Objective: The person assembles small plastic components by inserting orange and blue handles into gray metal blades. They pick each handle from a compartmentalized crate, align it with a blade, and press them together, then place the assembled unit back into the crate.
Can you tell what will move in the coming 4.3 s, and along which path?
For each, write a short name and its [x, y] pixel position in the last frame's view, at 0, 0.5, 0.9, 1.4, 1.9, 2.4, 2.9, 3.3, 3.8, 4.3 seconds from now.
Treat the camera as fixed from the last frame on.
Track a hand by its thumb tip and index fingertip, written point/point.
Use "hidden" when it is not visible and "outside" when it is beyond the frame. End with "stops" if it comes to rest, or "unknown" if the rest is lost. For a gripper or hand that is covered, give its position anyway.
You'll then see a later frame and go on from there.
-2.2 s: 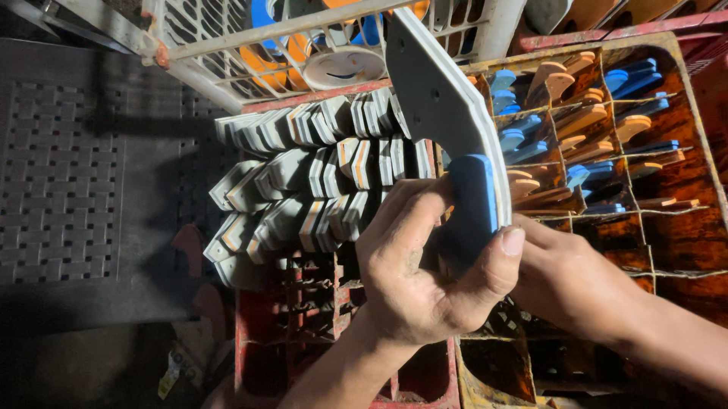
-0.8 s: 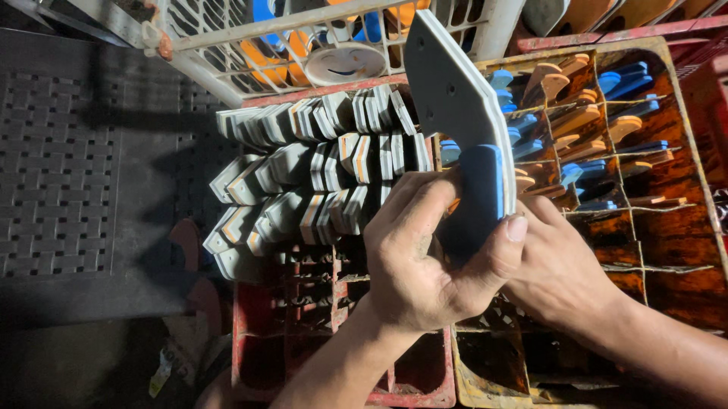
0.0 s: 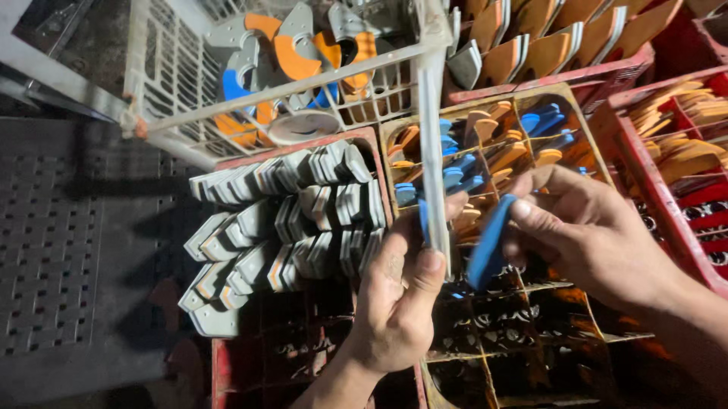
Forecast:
gray blade stack with blue handle: [432, 165] [471, 190] [487, 196] [486, 201] [480, 196] [545, 232] [512, 234] [506, 237] [508, 260] [560, 275]
blue plastic handle piece: [490, 242] [513, 238] [501, 251] [499, 244] [505, 265] [511, 285] [517, 306] [514, 310] [520, 306] [553, 351]
left hand: [436, 249]/[450, 204] [478, 259]/[482, 240] [495, 268]/[499, 233] [502, 270]/[502, 236] [480, 262]/[474, 215] [502, 281]/[491, 256] [503, 279]/[493, 257] [501, 283]/[493, 250] [514, 301]/[529, 279] [506, 329]/[532, 354]
right hand: [523, 207]/[515, 210] [535, 243]/[516, 187] [510, 253]/[502, 216] [507, 254]/[498, 219] [508, 258]/[501, 228] [515, 267]/[498, 229] [502, 266]/[486, 236] [499, 272]/[490, 245] [532, 284]/[502, 261] [549, 282]/[512, 261]

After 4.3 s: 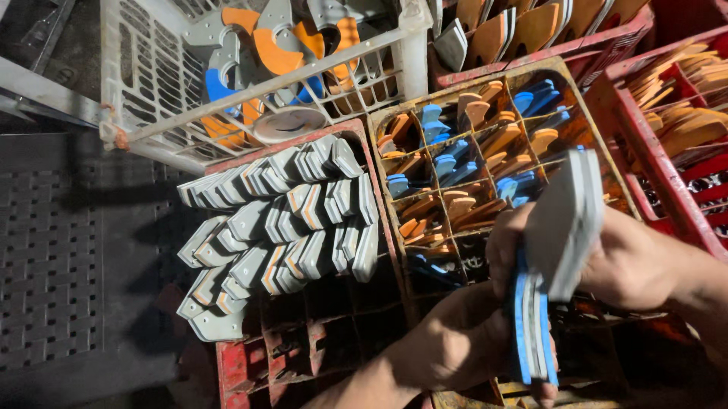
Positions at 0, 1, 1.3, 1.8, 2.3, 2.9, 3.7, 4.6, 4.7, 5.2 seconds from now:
gray blade stack with blue handle: [552, 256] [500, 266] [480, 267] [497, 283] [501, 211] [534, 242] [463, 226] [469, 309] [469, 312] [279, 51]
blue plastic handle piece: [547, 335] [529, 306] [497, 300] [514, 339] [520, 329] [529, 314] [475, 293] [504, 363] [506, 368] [291, 96]
left hand: [498, 315]/[526, 338] [500, 306]/[540, 312] [461, 261]/[511, 303] [469, 266]/[510, 297] [408, 238]/[462, 241] [527, 386]/[534, 333] [433, 235]/[478, 257] [469, 277]/[505, 317] [468, 277]/[507, 319] [242, 74]/[288, 93]
right hand: [541, 263]/[502, 243] [536, 280]/[502, 265] [517, 261]/[483, 263] [524, 202]/[499, 256] [508, 245]/[497, 242] [556, 272]/[511, 276] [492, 270]/[476, 212] [499, 287]/[473, 279] [498, 297]/[476, 286] [573, 94]/[560, 98]

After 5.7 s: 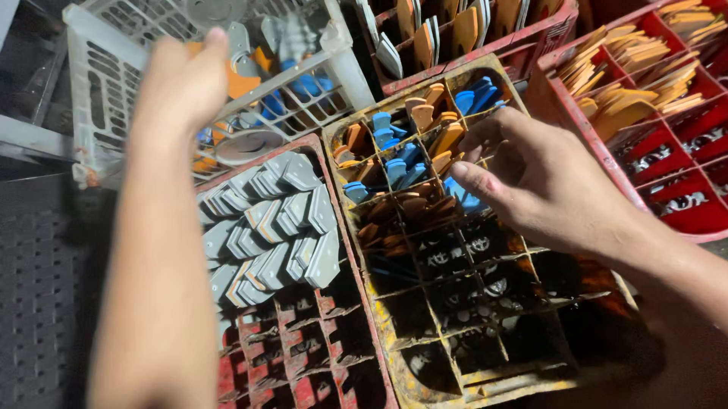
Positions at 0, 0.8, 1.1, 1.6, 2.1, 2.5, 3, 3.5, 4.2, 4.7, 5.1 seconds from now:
gray blade stack: hidden [187, 353] [199, 361] [64, 406] [415, 274] [335, 231] [301, 245] [389, 258] [400, 267] [397, 262] [397, 259]
blue plastic handle piece: hidden hidden hidden hidden hidden hidden [410, 258] [435, 266] [435, 302] stops
left hand: [212, 27]/[199, 51] [204, 356]/[190, 366] [199, 370]/[183, 398] [266, 374]/[238, 378] [393, 335]/[363, 278] [353, 282]/[354, 244] [334, 274]/[343, 240] [415, 289]/[426, 296] [423, 301]/[437, 290] [424, 299]/[437, 292] [427, 302]/[434, 302]
right hand: [458, 176]/[468, 160] [470, 218]/[469, 208] [469, 239]/[468, 227] [444, 304]/[436, 275] [411, 305]/[378, 235] [400, 284]/[388, 265] [441, 227]/[438, 236] [445, 261]/[444, 230] [433, 289]/[415, 252] [431, 282]/[417, 250] [422, 280]/[420, 249]

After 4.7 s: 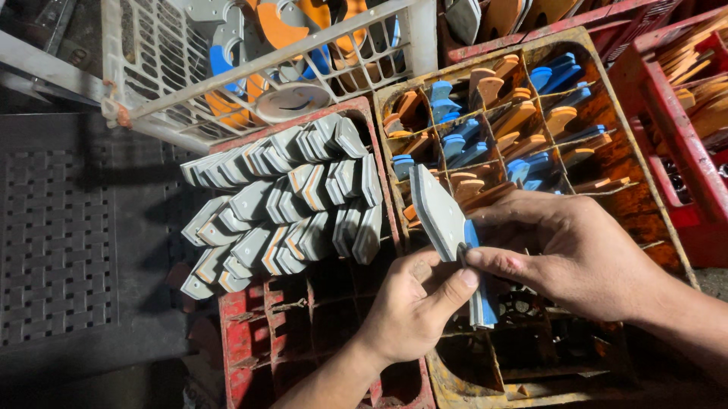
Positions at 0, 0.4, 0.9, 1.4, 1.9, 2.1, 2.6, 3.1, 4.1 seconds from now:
gray blade stack: [448, 233] [449, 230] [441, 228] [440, 228] [443, 244] [448, 255] [449, 212] [489, 211] [455, 198]
blue plastic handle piece: [479, 278] [478, 276] [478, 273] [475, 273] [479, 289] [479, 302] [471, 263] [484, 275] [468, 260]
left hand: [473, 275]/[484, 270] [475, 279]/[479, 280] [474, 271]/[486, 264] [475, 274]/[490, 268] [477, 290]/[482, 285] [480, 301]/[491, 271] [469, 289]/[483, 279] [511, 349]/[481, 299] [491, 295]/[452, 270]
right hand: [481, 259]/[464, 223] [471, 255]/[468, 222] [473, 254]/[467, 217] [473, 258]/[467, 222] [483, 264]/[466, 227] [482, 274]/[463, 258] [482, 258]/[490, 242] [506, 248]/[519, 248] [495, 251]/[490, 226]

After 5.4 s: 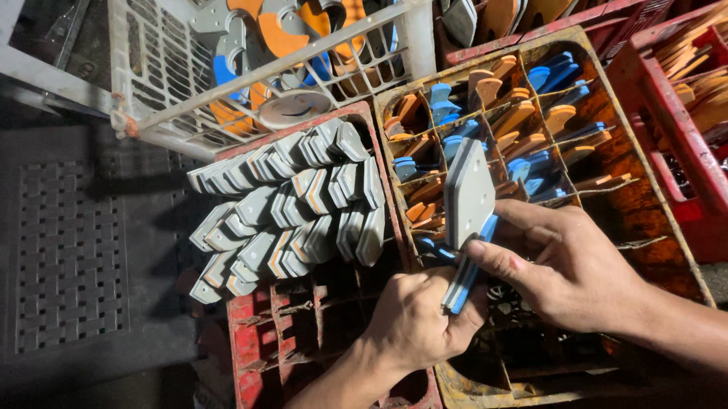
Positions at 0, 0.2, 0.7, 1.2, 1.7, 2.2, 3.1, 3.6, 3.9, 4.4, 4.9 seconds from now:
gray blade stack: [470, 218] [467, 214] [458, 231] [563, 136] [619, 132] [595, 137] [507, 177] [569, 190] [552, 202] [549, 192] [565, 186]
blue plastic handle piece: [472, 267] [472, 265] [476, 274] [507, 229] [550, 217] [542, 220] [530, 228] [559, 296] hidden hidden hidden
blue plastic handle piece: hidden hidden hidden hidden hidden hidden [453, 252] [504, 251] [488, 222] [483, 232] [479, 233]
left hand: [475, 295]/[452, 304] [477, 293]/[456, 305] [488, 314]/[458, 315] [458, 256]/[420, 231] [420, 252]/[417, 251] [429, 249]/[421, 246] [415, 227]/[438, 229] [510, 226]/[486, 196] [510, 260]/[480, 220] [495, 259]/[476, 227] [485, 261]/[467, 230]
right hand: [483, 258]/[475, 230] [478, 254]/[466, 229] [482, 249]/[472, 237] [521, 188]/[505, 139] [567, 173]/[549, 134] [556, 181]/[539, 141] [506, 214]/[485, 201] [535, 246]/[510, 203] [523, 239]/[498, 190] [513, 221]/[498, 187] [527, 226]/[503, 181]

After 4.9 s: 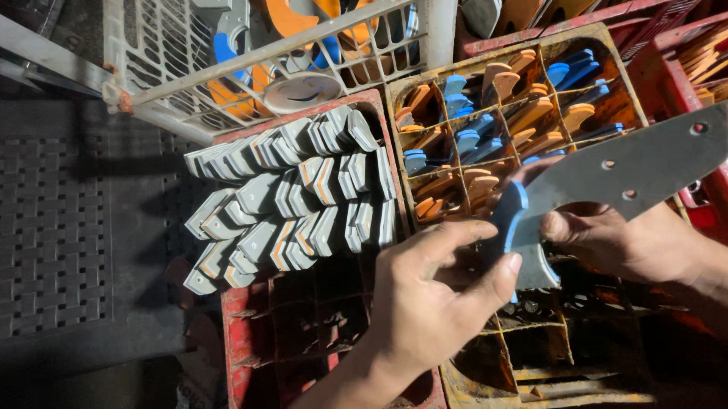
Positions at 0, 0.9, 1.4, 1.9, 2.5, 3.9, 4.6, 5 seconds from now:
gray blade stack: [591, 187] [561, 192] [561, 194] [548, 191] [536, 172] [603, 222] [587, 193] [573, 190]
blue plastic handle piece: hidden [528, 268] [529, 272] [525, 270] [499, 240] [567, 282] [547, 262] [537, 251]
blue plastic handle piece: [507, 233] [509, 230] [510, 227] [506, 225] [496, 217] [544, 269] [523, 249] [512, 246]
left hand: [513, 263]/[493, 229] [518, 259]/[509, 232] [518, 255]/[507, 228] [516, 249]/[508, 221] [502, 265]/[494, 218] [518, 274]/[523, 252] [516, 254]/[524, 246] [546, 301]/[536, 258]
right hand: [550, 227]/[523, 179] [523, 239]/[517, 205] [516, 238]/[514, 215] [510, 232]/[507, 221] [510, 214]/[507, 195] [599, 255]/[549, 207] [544, 238]/[516, 203] [556, 239]/[508, 223]

